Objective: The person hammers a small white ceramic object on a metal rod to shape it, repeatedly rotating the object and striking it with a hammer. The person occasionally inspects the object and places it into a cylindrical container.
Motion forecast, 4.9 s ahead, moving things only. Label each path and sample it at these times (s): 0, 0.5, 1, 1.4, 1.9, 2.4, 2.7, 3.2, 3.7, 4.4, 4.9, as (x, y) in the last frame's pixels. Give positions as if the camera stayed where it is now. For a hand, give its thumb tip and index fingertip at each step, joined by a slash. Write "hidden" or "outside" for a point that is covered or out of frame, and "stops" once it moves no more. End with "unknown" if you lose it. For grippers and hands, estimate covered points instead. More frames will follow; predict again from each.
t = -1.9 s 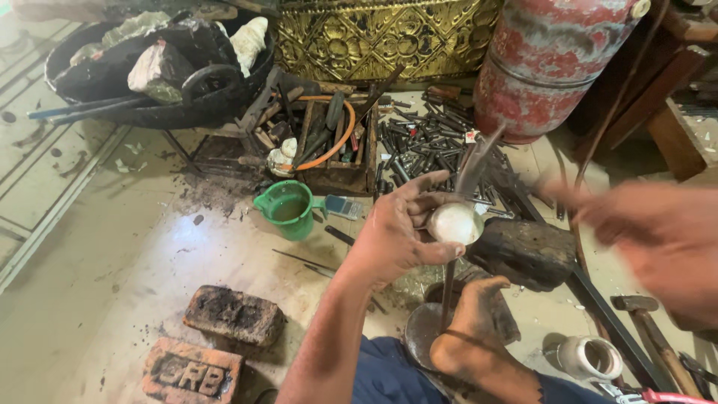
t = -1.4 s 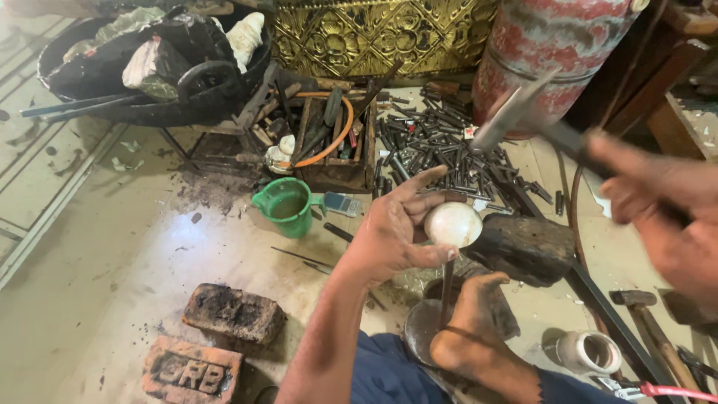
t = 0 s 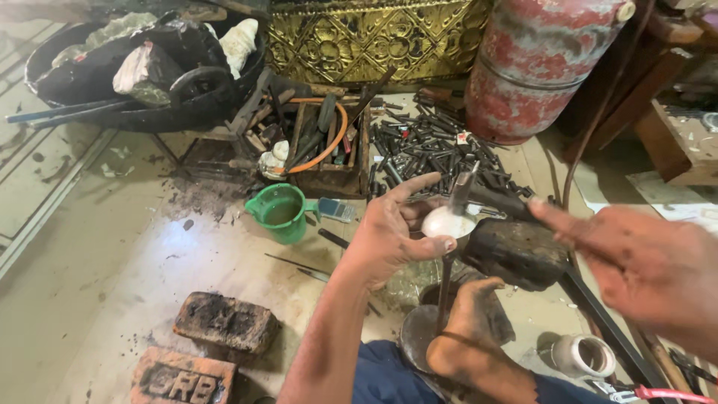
claw hammer with dark handle: (505, 203) (510, 202) (506, 203) (554, 153) (548, 158) (546, 165) (549, 168) (551, 170) (542, 161) (508, 197) (512, 201)
left hand: (452, 247)/(437, 175) (445, 252)/(443, 179) (436, 261)/(450, 178) (441, 259)/(444, 171) (445, 264)/(438, 159) (445, 251)/(431, 164) (444, 248)/(427, 172) (444, 248)/(428, 170) (440, 258)/(436, 169) (440, 258)/(439, 162) (442, 249)/(432, 169)
right hand: (586, 236)/(559, 210) (599, 241)/(559, 208) (578, 239)/(552, 215) (588, 193)/(584, 192) (582, 217)/(563, 181) (593, 214)/(568, 180) (590, 239)/(551, 205) (593, 244)/(561, 221) (613, 223)/(577, 193) (574, 231)/(577, 198) (590, 244)/(563, 224)

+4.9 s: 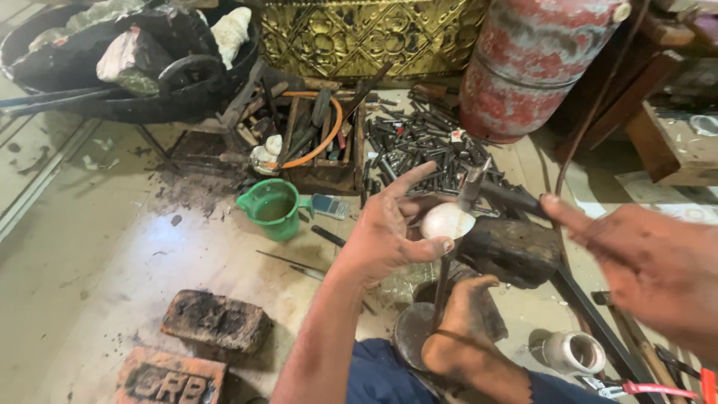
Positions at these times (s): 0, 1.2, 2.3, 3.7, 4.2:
claw hammer with dark handle: (513, 200) (514, 190) (514, 197) (536, 170) (534, 166)
left hand: (444, 248)/(433, 166) (441, 264)/(438, 160) (450, 250)/(430, 166) (436, 264)/(440, 161) (441, 261)/(438, 159)
right hand: (591, 244)/(563, 222) (579, 233)/(550, 193) (594, 239)/(554, 205) (582, 231)/(547, 207) (593, 232)/(555, 206)

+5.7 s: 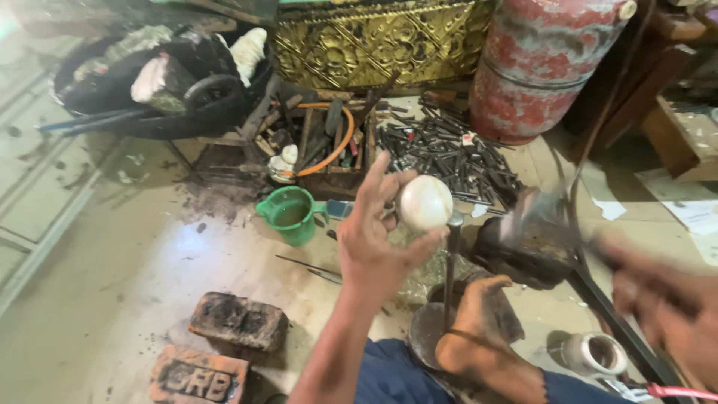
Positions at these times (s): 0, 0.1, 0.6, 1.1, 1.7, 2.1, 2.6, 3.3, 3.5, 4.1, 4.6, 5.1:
small silvery-white bowl: (425, 203) (438, 231) outside outside outside outside outside outside outside outside (421, 221) (443, 228)
claw hammer with dark handle: (572, 236) (535, 355) hidden hidden hidden hidden hidden hidden hidden hidden hidden (521, 181)
left hand: (443, 233)/(381, 155) (457, 262)/(388, 186) outside/(529, 361) outside outside outside outside outside outside outside/(492, 387) (436, 250)/(415, 197) (453, 256)/(440, 206)
right hand: (539, 290)/(514, 257) (512, 318)/(490, 286) outside outside outside outside outside outside outside outside (571, 375)/(554, 342) (578, 225)/(556, 185)

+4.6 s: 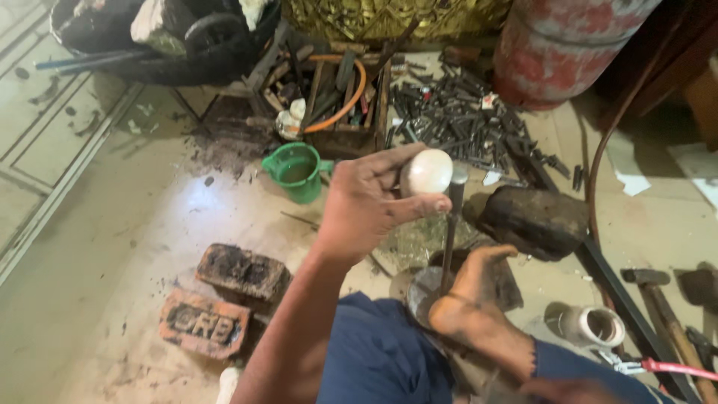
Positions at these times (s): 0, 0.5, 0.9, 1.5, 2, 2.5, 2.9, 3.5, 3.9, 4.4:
small silvery-white bowl: (427, 173) (451, 183) (452, 181) (453, 179) (458, 179) (458, 175) (458, 179) (452, 184) (452, 181) (452, 177)
claw hammer with dark handle: hidden (544, 135) (515, 160) (516, 147) (530, 142) (524, 149) (556, 118) (514, 151) (565, 112) (571, 117)
left hand: (440, 203)/(423, 146) (458, 212)/(451, 160) (457, 211)/(453, 161) (464, 207)/(460, 159) (467, 209)/(458, 159) (471, 203)/(456, 160) (467, 213)/(468, 142) (449, 218)/(457, 125) (451, 214)/(456, 134) (454, 207)/(457, 155)
right hand: (568, 341)/(555, 308) (601, 186)/(583, 141) (576, 199)/(545, 174) (564, 205)/(532, 160) (589, 175)/(570, 144) (590, 187)/(572, 161) (580, 178)/(553, 153) (579, 175)/(547, 142) (600, 173)/(558, 150) (593, 187)/(562, 155)

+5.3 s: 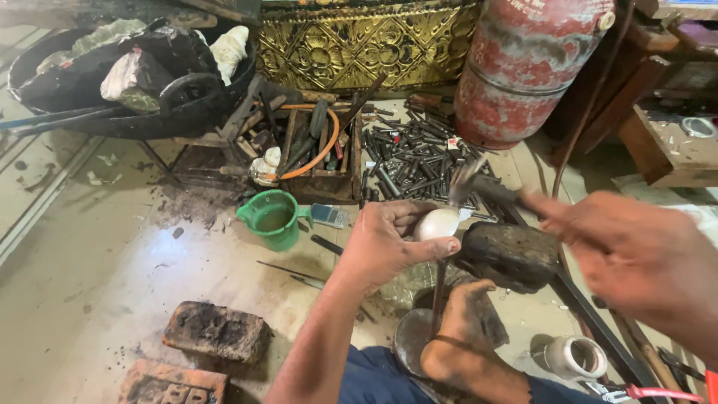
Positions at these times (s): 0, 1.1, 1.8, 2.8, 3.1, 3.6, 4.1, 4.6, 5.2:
claw hammer with dark handle: (504, 195) (501, 200) (495, 212) (508, 200) (496, 208) (498, 209) (500, 209) (505, 204) (535, 169)
left hand: (456, 246)/(446, 211) (472, 244)/(417, 212) (466, 246)/(423, 211) (448, 245)/(435, 205) (450, 243)/(441, 206) (442, 255)/(434, 209) (440, 247)/(441, 208) (431, 251)/(435, 205) (429, 253)/(438, 205)
right hand: (556, 229)/(539, 201) (553, 230)/(541, 214) (559, 249)/(527, 208) (556, 251)/(528, 206) (554, 237)/(529, 195) (549, 233)/(524, 193) (558, 236)/(524, 192) (563, 239)/(535, 203) (566, 210)/(542, 171)

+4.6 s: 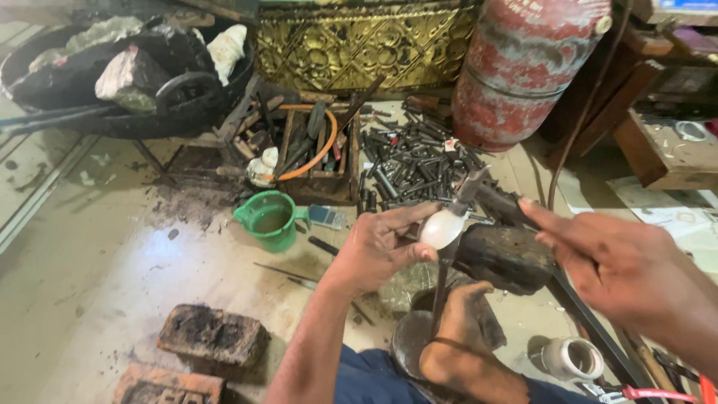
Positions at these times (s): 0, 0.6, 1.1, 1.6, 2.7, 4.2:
claw hammer with dark handle: (506, 206) (538, 172) (535, 178) (538, 177) (507, 199) (512, 183)
left hand: (433, 254)/(436, 207) (430, 255)/(440, 207) (436, 252)/(440, 210) (453, 244)/(439, 212) (457, 246)/(433, 207) (425, 253)/(444, 207)
right hand: (565, 242)/(537, 206) (568, 214)/(545, 174) (571, 238)/(547, 195) (562, 235)/(536, 200) (556, 233)/(543, 203) (561, 219)/(532, 182)

